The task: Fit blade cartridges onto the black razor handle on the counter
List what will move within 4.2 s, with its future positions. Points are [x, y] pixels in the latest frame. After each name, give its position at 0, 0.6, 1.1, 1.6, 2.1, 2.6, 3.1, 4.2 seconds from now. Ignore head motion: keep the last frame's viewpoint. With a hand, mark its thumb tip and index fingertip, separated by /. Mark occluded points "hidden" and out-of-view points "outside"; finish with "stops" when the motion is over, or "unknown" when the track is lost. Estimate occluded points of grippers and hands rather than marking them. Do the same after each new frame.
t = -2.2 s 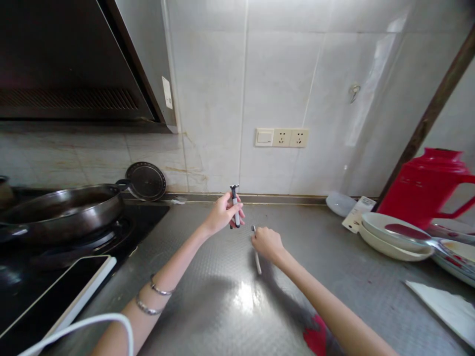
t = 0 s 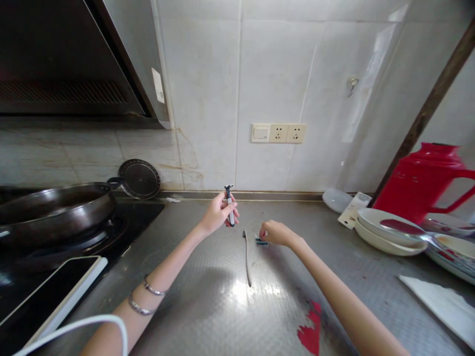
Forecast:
dark razor blade cartridge: [258, 239] [258, 240] [258, 239] [259, 238] [258, 238] [254, 210] [249, 210] [257, 189]
left hand: [239, 204]/[234, 202] [239, 204]/[234, 202] [239, 204]/[234, 203] [240, 208]/[236, 206] [241, 207]/[236, 206] [244, 207]/[240, 203] [247, 209]/[242, 203] [242, 203]/[239, 193]
right hand: [266, 238]/[261, 241] [265, 239]/[261, 241] [266, 237]/[262, 241] [267, 236]/[263, 240] [266, 237]/[263, 240] [259, 213]/[256, 215] [256, 210]/[249, 211] [265, 192]/[261, 189]

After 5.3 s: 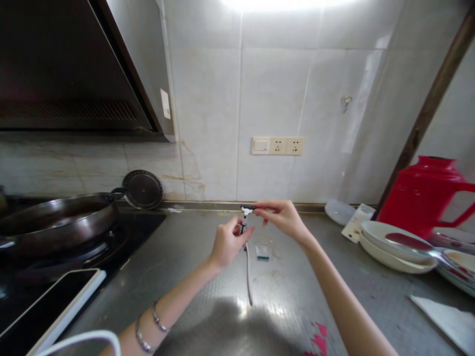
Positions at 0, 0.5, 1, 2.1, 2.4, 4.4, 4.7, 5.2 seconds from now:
black and silver razor handle: [243, 225] [242, 228] [243, 229] [241, 230] [234, 225] [235, 261] stops
dark razor blade cartridge: [249, 208] [244, 210] [244, 211] [245, 211] [237, 205] [233, 243] stops
left hand: [253, 230]/[245, 231] [251, 231]/[242, 234] [252, 230]/[242, 234] [254, 229]/[245, 231] [242, 216]/[243, 219] [220, 229]/[220, 231] [220, 232]/[221, 226] [227, 237]/[228, 224]
right hand: [256, 211]/[250, 206] [252, 214]/[246, 210] [252, 215]/[247, 213] [253, 216]/[248, 212] [257, 212]/[253, 207] [237, 264]/[240, 272] [239, 258]/[241, 268] [260, 252]/[267, 263]

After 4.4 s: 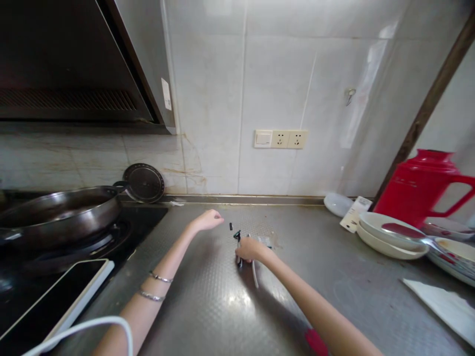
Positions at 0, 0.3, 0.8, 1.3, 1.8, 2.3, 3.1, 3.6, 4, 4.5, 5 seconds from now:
dark razor blade cartridge: [231, 226] [231, 226] [231, 226] [230, 225] [236, 218] [251, 229] [260, 237] [265, 240] stops
left hand: [224, 221]/[223, 223] [224, 224]/[224, 218] [230, 229]/[230, 216] [232, 230]/[233, 222] [237, 222]/[235, 211] [246, 226]/[251, 222] [252, 237]/[254, 228] [231, 223]/[234, 221] stops
right hand: [241, 254]/[244, 261] [243, 248]/[245, 257] [264, 242]/[270, 251] [264, 246]/[270, 256] [266, 230]/[261, 230] [257, 231]/[252, 230] [260, 232]/[260, 238] [267, 237]/[266, 241] [268, 239]/[266, 244] [268, 240]/[269, 246] [269, 237]/[267, 241]

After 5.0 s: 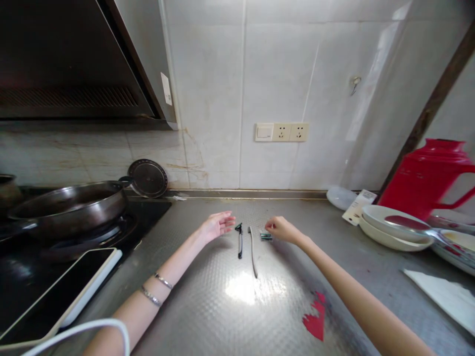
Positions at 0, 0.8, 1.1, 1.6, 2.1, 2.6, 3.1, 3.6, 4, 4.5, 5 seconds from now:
black and silver razor handle: [240, 242] [240, 242] [239, 244] [243, 236] [309, 240] [316, 243] [323, 251] stops
white toothbrush: [252, 252] [252, 252] [252, 252] [252, 252] [252, 252] [252, 247] [273, 238] [299, 239] [335, 248] [330, 250] [332, 251]
dark razor blade cartridge: [238, 226] [238, 226] [238, 228] [239, 221] [299, 224] [306, 230] stops
left hand: [230, 216]/[232, 214] [222, 228]/[218, 236] [218, 234]/[215, 242] [224, 242]/[220, 250] [251, 253]/[245, 258] [256, 256]/[250, 260] [272, 249]/[269, 254] [305, 248]/[293, 248] [270, 241]/[267, 225] [262, 242]/[262, 227] [265, 239]/[263, 224]

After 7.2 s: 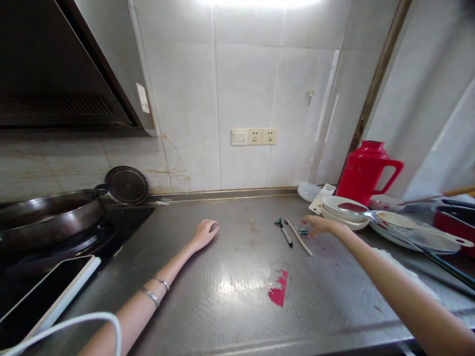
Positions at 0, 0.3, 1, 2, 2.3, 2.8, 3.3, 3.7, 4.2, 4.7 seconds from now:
black and silver razor handle: [286, 234] [286, 234] [286, 234] [286, 234] [286, 234] [286, 234] [285, 233] [278, 226] [240, 220] [226, 227]
dark razor blade cartridge: [278, 222] [278, 222] [278, 222] [278, 222] [278, 222] [278, 222] [278, 223] [271, 213] [233, 205] [222, 211]
left hand: [217, 228]/[217, 225] [200, 226]/[201, 224] [194, 231]/[194, 225] [193, 232]/[195, 227] [193, 232]/[195, 227] [193, 232]/[195, 227] [193, 231]/[196, 227] [194, 231]/[197, 228] [241, 217]/[238, 227] [228, 223]/[225, 232]

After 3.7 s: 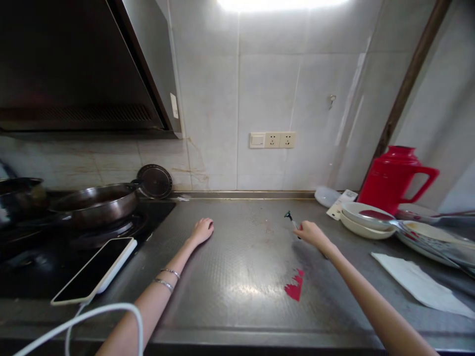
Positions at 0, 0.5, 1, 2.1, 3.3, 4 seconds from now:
black and silver razor handle: [295, 226] [259, 217] [244, 223] [230, 228] stops
white toothbrush: [316, 242] [316, 242] [316, 242] [316, 242] [251, 228] [245, 233]
dark razor blade cartridge: [287, 215] [251, 203] [240, 209] [230, 217] stops
left hand: [212, 226]/[215, 223] [259, 215]/[255, 225] [245, 220]/[243, 228] [233, 226]/[229, 231] [233, 230]/[226, 235] [233, 231]/[231, 234]
right hand: [296, 231]/[300, 236] [262, 226]/[264, 226] [255, 228]/[261, 229] [321, 241]/[323, 246] [253, 238]/[256, 242] [246, 242]/[250, 244]

